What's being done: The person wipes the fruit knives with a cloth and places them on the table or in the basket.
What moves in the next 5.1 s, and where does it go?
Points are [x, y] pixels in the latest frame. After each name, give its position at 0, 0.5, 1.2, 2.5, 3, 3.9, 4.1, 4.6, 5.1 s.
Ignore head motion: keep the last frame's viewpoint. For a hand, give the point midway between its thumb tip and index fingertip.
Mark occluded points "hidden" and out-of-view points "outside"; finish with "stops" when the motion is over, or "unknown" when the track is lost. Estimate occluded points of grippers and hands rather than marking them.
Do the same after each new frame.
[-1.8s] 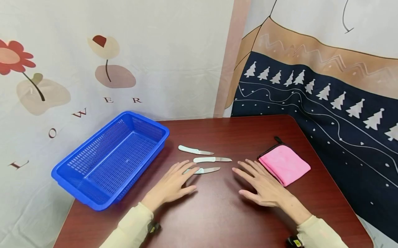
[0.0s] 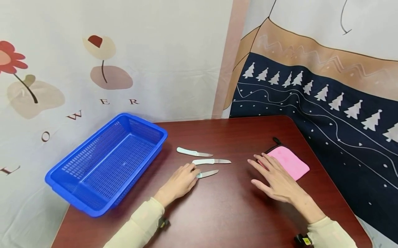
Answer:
fruit knife with mint-green handle: [201, 175] [198, 174] [194, 173] [189, 171] [189, 168] [192, 162] [194, 162] [198, 160] [198, 161]
pink cloth with black trim: [288, 162] [288, 162] [277, 163] [277, 161] [277, 161] [256, 154] [249, 155] [234, 159] [215, 168]
left hand: [193, 176] [190, 175] [185, 176] [182, 173] [180, 170] [184, 166] [186, 165] [191, 163] [193, 163]
right hand: [245, 171] [252, 168] [267, 162] [269, 160] [271, 160] [248, 152] [242, 153] [226, 158] [206, 170]

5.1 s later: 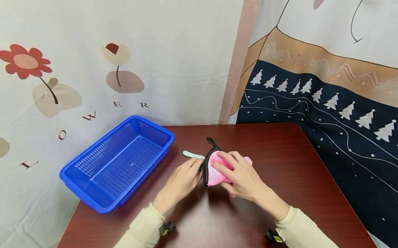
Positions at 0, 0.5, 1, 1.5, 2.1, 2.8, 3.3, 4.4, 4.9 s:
pink cloth with black trim: [217, 168] [216, 169] [223, 164] [235, 155] [224, 162] [211, 171] [217, 167] [237, 148] [219, 162]
right hand: [210, 173] [209, 173] [216, 168] [230, 158] [218, 166] [206, 174] [210, 171] [232, 152] [212, 165]

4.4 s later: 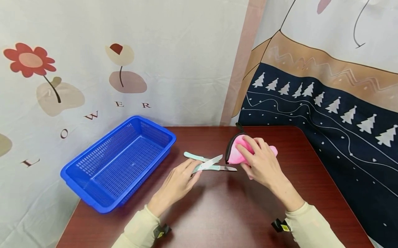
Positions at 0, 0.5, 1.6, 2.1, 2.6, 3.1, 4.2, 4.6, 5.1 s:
fruit knife with mint-green handle: [203, 165] [201, 167] [199, 168] [201, 167] [202, 166] [202, 165] [196, 169] [194, 171] [198, 168]
pink cloth with black trim: [239, 150] [220, 163] [215, 168] [221, 162] [226, 159] [239, 150] [211, 171] [212, 170] [216, 166]
right hand: [233, 154] [213, 167] [210, 169] [215, 166] [220, 162] [232, 154] [205, 171] [207, 170] [210, 167]

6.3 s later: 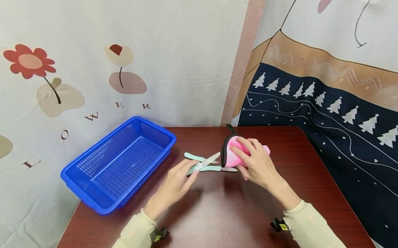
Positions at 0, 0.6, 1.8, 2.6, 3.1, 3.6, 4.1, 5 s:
fruit knife with mint-green handle: [200, 165] [197, 162] [196, 178] [197, 177] [202, 167] [202, 165] [202, 165] [193, 181]
pink cloth with black trim: [234, 152] [239, 153] [216, 174] [214, 170] [224, 161] [232, 154] [236, 152] [211, 174]
right hand: [228, 156] [231, 155] [210, 174] [209, 171] [217, 163] [225, 158] [230, 155] [203, 176]

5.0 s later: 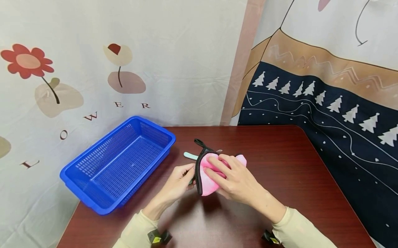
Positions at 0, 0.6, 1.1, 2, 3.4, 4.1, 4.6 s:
fruit knife with mint-green handle: [192, 180] [196, 176] [201, 167] stops
pink cloth with black trim: [210, 174] [213, 169] [222, 160] [230, 153] [220, 162] [235, 150] [228, 157]
right hand: [202, 176] [207, 171] [214, 163] [222, 157] [213, 164] [229, 153] [221, 159]

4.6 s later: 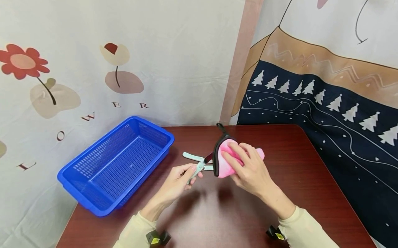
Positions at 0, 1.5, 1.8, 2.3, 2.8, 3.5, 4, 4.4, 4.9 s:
fruit knife with mint-green handle: [201, 166] [200, 167] [202, 166] [201, 166] [192, 179] [191, 180] [198, 170] stops
pink cloth with black trim: [227, 158] [223, 158] [228, 154] [232, 151] [211, 173] [209, 174] [215, 166] [219, 162] [225, 157]
right hand: [219, 160] [216, 160] [221, 157] [225, 154] [204, 173] [202, 172] [208, 167] [212, 163] [217, 159]

